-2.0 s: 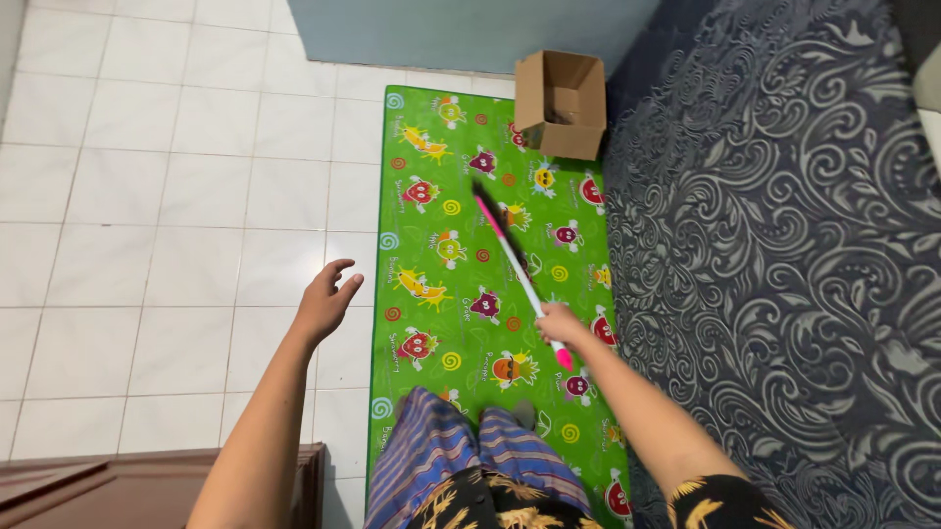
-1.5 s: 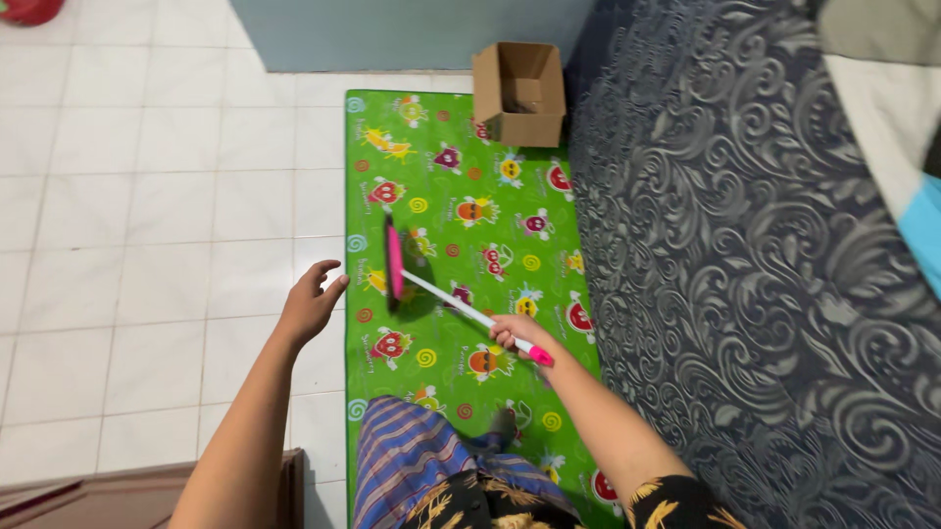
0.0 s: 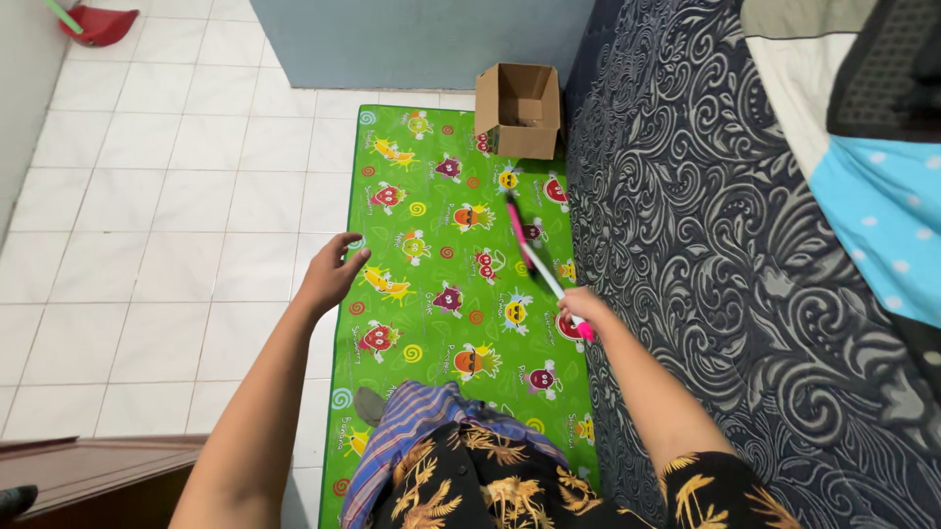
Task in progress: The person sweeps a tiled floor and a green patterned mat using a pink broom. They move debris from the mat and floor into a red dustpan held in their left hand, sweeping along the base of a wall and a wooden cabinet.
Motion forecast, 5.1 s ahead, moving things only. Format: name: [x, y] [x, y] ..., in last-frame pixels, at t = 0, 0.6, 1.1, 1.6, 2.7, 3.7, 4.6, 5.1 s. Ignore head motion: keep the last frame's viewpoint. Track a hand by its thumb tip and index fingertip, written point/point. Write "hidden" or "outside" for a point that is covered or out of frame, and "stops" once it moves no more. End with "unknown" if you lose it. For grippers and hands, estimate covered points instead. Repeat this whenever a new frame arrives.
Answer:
pink broom with black bristles: [535, 260] [470, 277] [553, 244] [451, 265] [363, 244] [528, 217] [552, 188] [522, 196]
left hand: [367, 253]/[357, 238] [370, 254]/[359, 240] [355, 249]/[346, 237] [339, 222]/[333, 210] [234, 220]/[233, 214] [334, 157]/[332, 150] [430, 126]/[423, 119] [376, 156]/[365, 152]
right hand: [555, 303]/[551, 301] [525, 300]/[519, 298] [560, 278]/[558, 279] [488, 291]/[478, 283] [383, 269]/[383, 269] [530, 244]/[529, 246] [587, 213]/[579, 213] [532, 214]/[531, 216]

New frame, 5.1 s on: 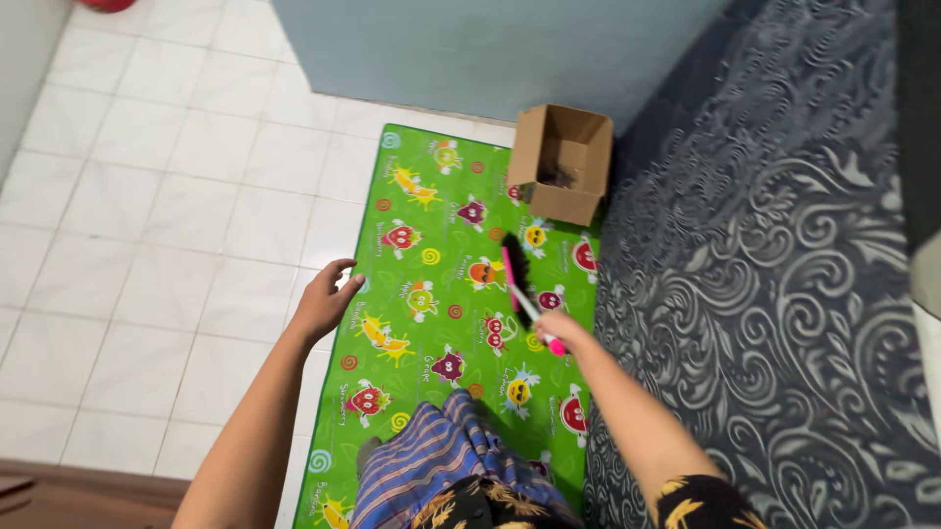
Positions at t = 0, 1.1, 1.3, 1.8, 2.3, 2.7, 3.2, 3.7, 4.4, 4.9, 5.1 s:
pink broom with black bristles: [523, 300] [453, 254] [386, 258] [278, 226] [245, 254] [220, 217] [352, 176] [260, 158] [301, 119] [168, 204] [170, 277]
left hand: [361, 279]/[351, 264] [265, 244]/[260, 233] [224, 236]/[221, 229] [107, 260]/[105, 253] [58, 295]/[60, 289] [46, 272]/[46, 266] [96, 198]/[96, 191] [119, 150]/[116, 150] [98, 145]/[94, 149] [21, 198]/[17, 202] [0, 228]/outside
right hand: [530, 323]/[529, 324] [468, 277]/[468, 278] [404, 276]/[403, 276] [328, 243]/[326, 242] [271, 269]/[273, 267] [284, 221]/[283, 221] [367, 194]/[370, 195] [306, 159]/[303, 163] [320, 133]/[321, 132] [231, 188]/[228, 188] [223, 233]/[224, 240]

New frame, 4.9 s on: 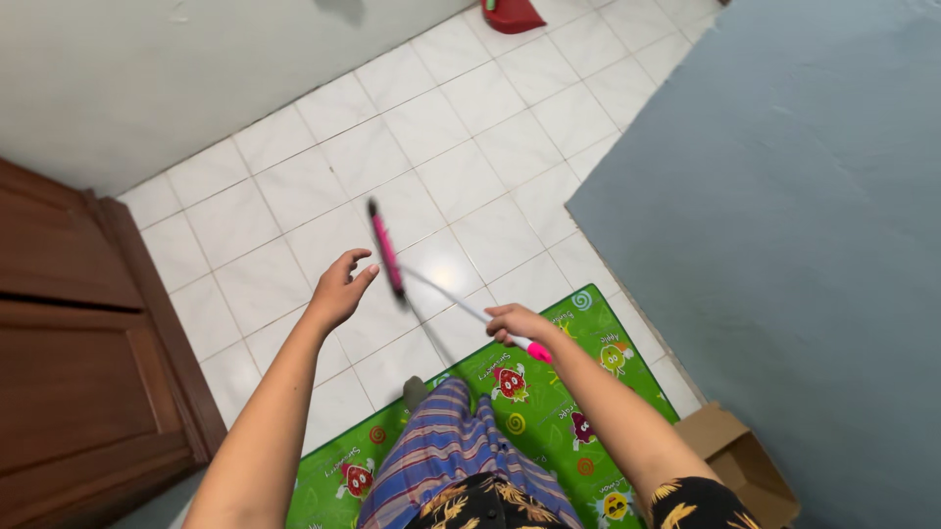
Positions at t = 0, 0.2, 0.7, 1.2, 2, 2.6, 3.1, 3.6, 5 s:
pink broom with black bristles: [438, 291] [387, 345] [450, 292] [328, 323] [303, 296] [173, 502] [170, 394] [168, 283] [56, 316]
left hand: [376, 268]/[368, 253] [346, 281]/[336, 267] [277, 335]/[268, 322] [200, 341]/[191, 327] [55, 454]/[46, 441] outside outside outside outside
right hand: [490, 329]/[483, 310] [452, 357]/[443, 344] [485, 314]/[483, 312] [407, 336]/[399, 320] [357, 325]/[360, 325] [235, 451]/[234, 444] [227, 367]/[227, 362] [211, 296]/[213, 298] [116, 321]/[127, 312]

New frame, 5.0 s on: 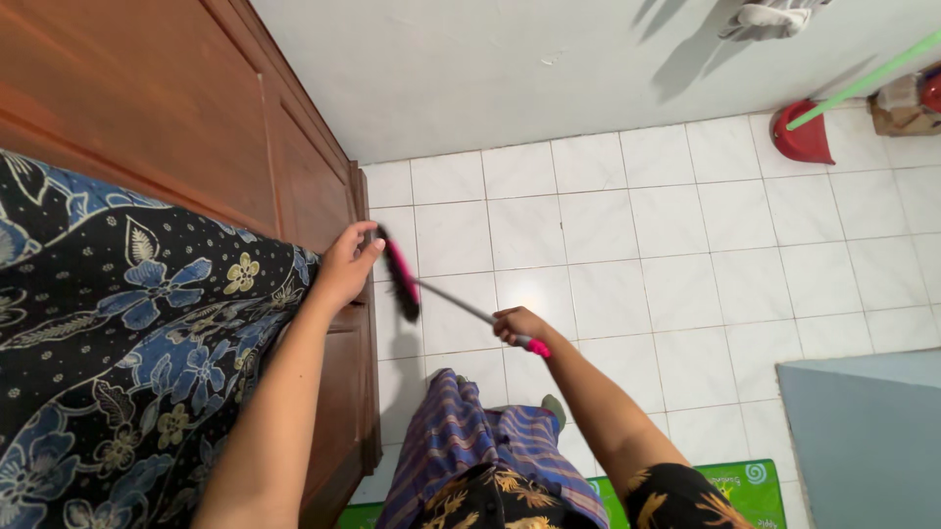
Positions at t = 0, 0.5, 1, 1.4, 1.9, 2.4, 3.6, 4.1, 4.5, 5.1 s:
pink broom with black bristles: [447, 297] [548, 233] [425, 211] [537, 161] [637, 120] [614, 148] [679, 163] [673, 205] [729, 236] [717, 231]
left hand: [380, 243]/[373, 225] [385, 195]/[377, 179] [372, 140]/[365, 127] [407, 109]/[401, 100] [487, 32]/[480, 27] outside [638, 3]/[638, 2] [663, 21]/[663, 23] [695, 42]/[696, 42] [743, 57]/[741, 56]
right hand: [499, 329]/[492, 316] [568, 275]/[565, 273] [477, 239]/[470, 233] [571, 180]/[569, 182] [649, 152]/[644, 154] [638, 178]/[631, 178] [670, 193]/[665, 195] [652, 240]/[647, 241] [687, 276]/[695, 280] [701, 242]/[701, 239]

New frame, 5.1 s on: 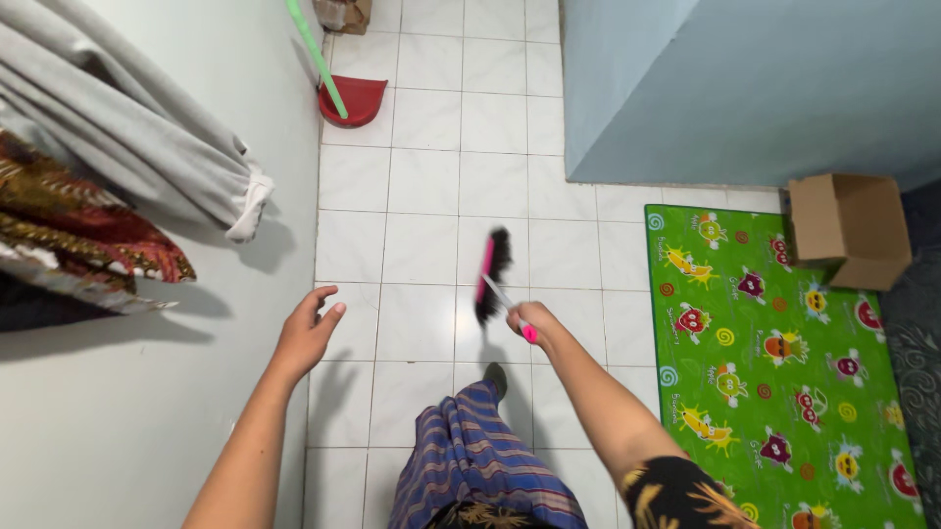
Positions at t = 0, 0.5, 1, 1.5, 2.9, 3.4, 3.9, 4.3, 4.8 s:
pink broom with black bristles: [500, 294] [565, 236] [544, 244] [597, 240] [569, 216] [483, 164] [402, 284] [383, 253] [394, 200]
left hand: [342, 305]/[333, 290] [401, 226]/[392, 215] [424, 215]/[413, 205] [444, 192]/[435, 182] [448, 168]/[436, 164] [387, 160]/[379, 156] [331, 186]/[321, 183] [288, 252]/[277, 253] [293, 256]/[281, 256]
right hand: [510, 313]/[508, 313] [590, 279]/[587, 278] [562, 270]/[560, 270] [600, 279]/[601, 282] [579, 241]/[579, 243] [524, 199]/[516, 198] [463, 267]/[455, 272] [424, 242]/[418, 242] [437, 201]/[430, 198]

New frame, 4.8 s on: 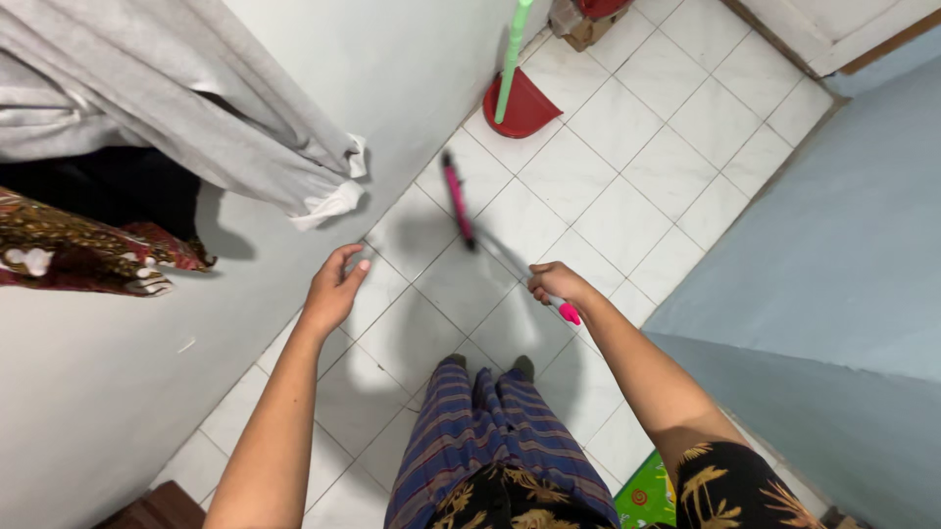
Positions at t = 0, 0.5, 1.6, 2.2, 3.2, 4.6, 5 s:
pink broom with black bristles: [498, 248] [517, 280] [612, 276] [586, 242] [610, 200] [711, 230] [681, 210]
red dustpan with green handle: [518, 104] [518, 104] [518, 104] [518, 104] [518, 104] [537, 138] [518, 190]
left hand: [367, 263]/[359, 246] [389, 277]/[380, 261] [474, 243]/[465, 225] [469, 210]/[461, 192] [551, 84]/[538, 79] [553, 90]/[554, 72] [540, 131]/[542, 112]
right hand: [533, 285]/[530, 269] [566, 296]/[563, 300] [645, 319]/[647, 315] [629, 284]/[622, 273] [659, 245]/[650, 241] [709, 278]/[709, 277] [685, 260]/[679, 262]

